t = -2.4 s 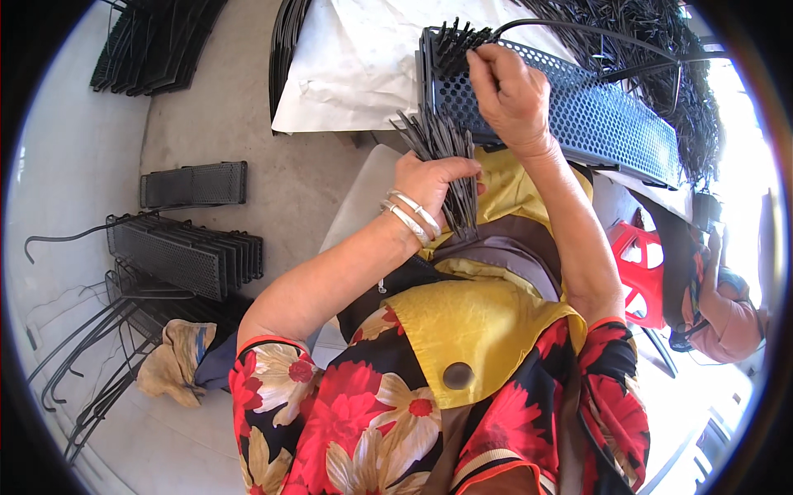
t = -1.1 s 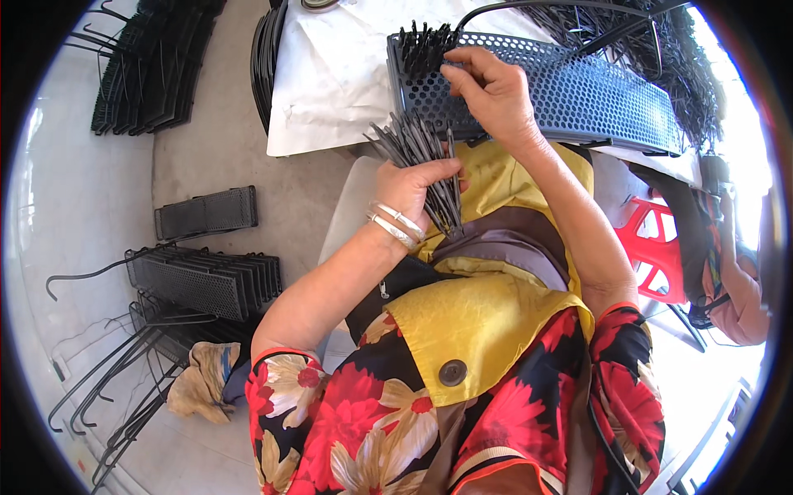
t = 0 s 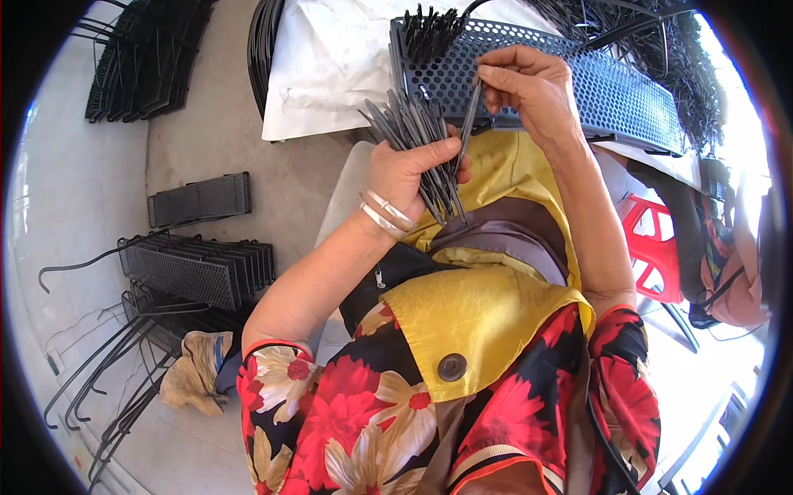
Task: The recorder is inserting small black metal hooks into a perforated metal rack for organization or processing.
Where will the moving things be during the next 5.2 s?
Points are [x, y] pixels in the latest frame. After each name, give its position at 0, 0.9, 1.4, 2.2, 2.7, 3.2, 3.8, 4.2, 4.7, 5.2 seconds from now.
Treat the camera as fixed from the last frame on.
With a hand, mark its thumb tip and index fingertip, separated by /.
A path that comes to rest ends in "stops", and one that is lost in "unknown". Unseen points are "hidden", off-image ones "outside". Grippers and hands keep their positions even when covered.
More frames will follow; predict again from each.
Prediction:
bundle of black metal hooks: [424, 148] [428, 153] [440, 165] [431, 134] [444, 140] [437, 155] [428, 150] stops
black metal hook: hidden [472, 129] [502, 41] hidden hidden hidden hidden hidden hidden hidden
black metal hook: hidden hidden [464, 134] [459, 107] [492, 84] [459, 24] hidden hidden hidden hidden
black metal hook: hidden hidden hidden hidden hidden hidden [485, 118] [474, 20] [451, 18] hidden
black metal hook: hidden hidden hidden hidden hidden hidden hidden [449, 122] [456, 122] [488, 45]
left hand: [455, 141]/[451, 132] [465, 156]/[459, 153] [466, 152]/[463, 158] [467, 128]/[458, 126] [474, 129]/[473, 128] [467, 146]/[463, 136] [453, 134]/[458, 131] [452, 140]/[451, 132] [459, 143]/[450, 131] [443, 132]/[453, 132]
right hand: [485, 69]/[479, 65] [486, 93]/[487, 94] [545, 32]/[545, 24] [477, 24]/[471, 15] [513, 43]/[510, 37] [488, 16]/[489, 10] [494, 77]/[493, 71] outside [468, 25]/[468, 10] [504, 32]/[514, 17]

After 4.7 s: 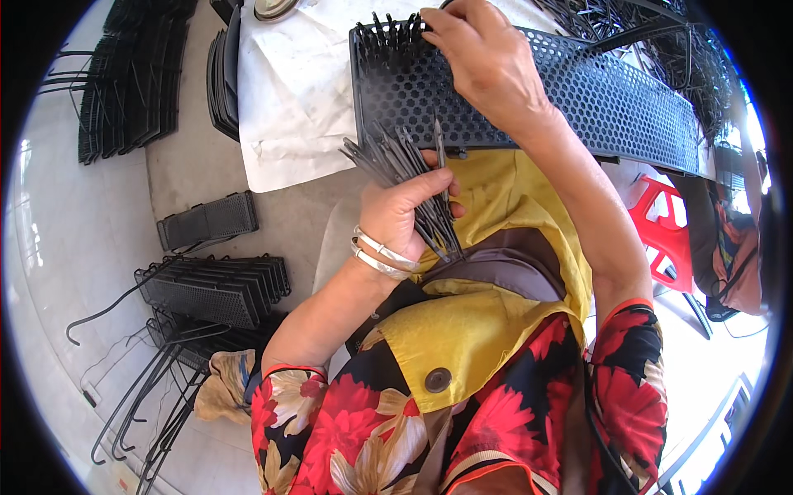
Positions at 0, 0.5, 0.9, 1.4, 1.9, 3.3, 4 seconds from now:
black metal hook: [440, 148] [467, 58] [423, 38] hidden hidden hidden hidden
black metal hook: hidden hidden hidden [456, 142] [435, 44] hidden hidden
black metal hook: hidden hidden hidden hidden hidden [434, 146] [438, 43]
left hand: [444, 173]/[435, 158] [427, 163]/[439, 157] [433, 162]/[444, 164] [444, 166]/[449, 161] stops
right hand: [443, 35]/[439, 17] [485, 41]/[496, 19] [441, 43]/[434, 27] [463, 96]/[461, 93] [465, 15]/[471, 8] [440, 128]/[438, 116] [471, 13]/[476, 7]

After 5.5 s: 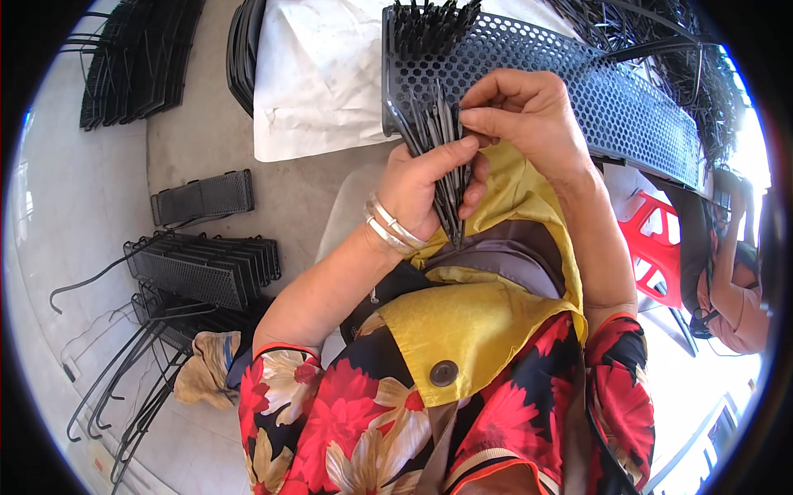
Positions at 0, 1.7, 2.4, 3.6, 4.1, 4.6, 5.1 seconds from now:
bundle of black metal hooks: [442, 158] [446, 155] [438, 156] [448, 150] [431, 162] [434, 162] [429, 167]
black metal hook: hidden [460, 117] [475, 38] hidden hidden hidden hidden
black metal hook: hidden hidden hidden [472, 114] [438, 24] [414, 32] hidden
left hand: [465, 138]/[483, 139] [473, 138]/[485, 145] [460, 130]/[472, 143] [481, 143]/[480, 151] [459, 141]/[463, 156] [466, 149]/[468, 161] [458, 149]/[461, 162]
right hand: [469, 114]/[468, 109] [459, 91]/[455, 83] [521, 12]/outside [459, 67]/[461, 46] [467, 1]/outside [439, 33]/[421, 26] [415, 48]/[416, 38]

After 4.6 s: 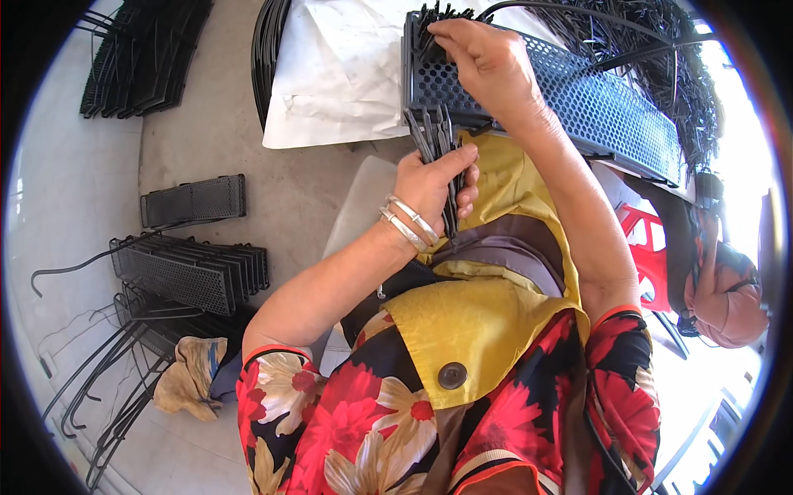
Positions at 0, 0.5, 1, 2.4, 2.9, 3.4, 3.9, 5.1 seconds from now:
bundle of black metal hooks: [440, 161] [436, 165] [440, 159] [435, 151] [444, 158] [436, 162] [431, 160] [427, 150]
black metal hook: hidden hidden hidden [477, 137] [482, 149] [474, 50] [446, 51] hidden
left hand: [471, 148]/[472, 161] [464, 148]/[465, 161] [466, 137]/[475, 150] [464, 128]/[468, 139] [475, 138]/[476, 154] [465, 144]/[465, 157] [458, 135]/[460, 152] [451, 121]/[458, 142]
right hand: [452, 42]/[437, 34] [430, 53]/[431, 45] [474, 88]/[475, 91] [495, 84]/[495, 85] [506, 101]/[503, 99] [509, 25]/[508, 20] [467, 38]/[465, 34] [510, 11]/[516, 15]

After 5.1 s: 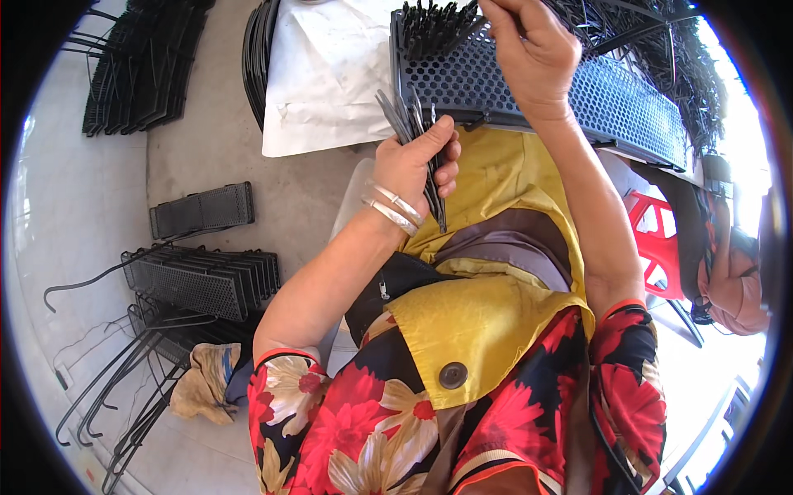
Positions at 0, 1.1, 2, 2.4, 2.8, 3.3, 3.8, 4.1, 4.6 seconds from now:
black metal hook: hidden hidden [480, 35] [433, 44] hidden hidden hidden hidden hidden
black metal hook: hidden hidden hidden hidden [444, 126] [465, 38] [406, 34] [408, 43] hidden
left hand: [445, 118]/[454, 138] [470, 138]/[465, 147] [455, 127]/[462, 139] [460, 132]/[466, 144] [461, 131]/[469, 139] [455, 130]/[461, 139] [464, 140]/[463, 142] stops
right hand: [494, 0]/[500, 4] [439, 91]/[442, 80] [513, 21]/[511, 15] [455, 49]/[450, 41] [455, 115]/[458, 113] [499, 16]/[490, 22] [419, 20]/[425, 20] [432, 36]/[426, 35] [427, 71]/[445, 64]

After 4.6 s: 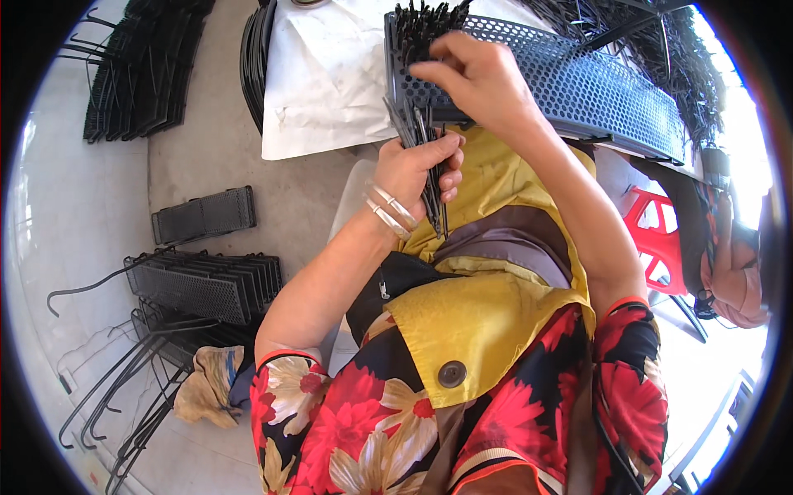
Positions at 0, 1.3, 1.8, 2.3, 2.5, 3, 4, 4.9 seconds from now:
black metal hook: hidden hidden [440, 114] [454, 39] [439, 40] [436, 37] hidden hidden
black metal hook: hidden hidden hidden hidden hidden hidden [456, 117] [397, 47]
left hand: [456, 138]/[457, 145] [458, 139]/[462, 141] [474, 155]/[487, 157] [457, 138]/[464, 142] [461, 138]/[468, 142] [456, 138]/[462, 141] [452, 134]/[450, 127] [438, 123]/[450, 142]
right hand: [421, 71]/[439, 64] [428, 52]/[430, 46] [447, 89]/[442, 91] [485, 20]/[482, 18] [468, 26]/[471, 21] [450, 31]/[446, 28] [469, 87]/[466, 87] [414, 32]/[415, 27]

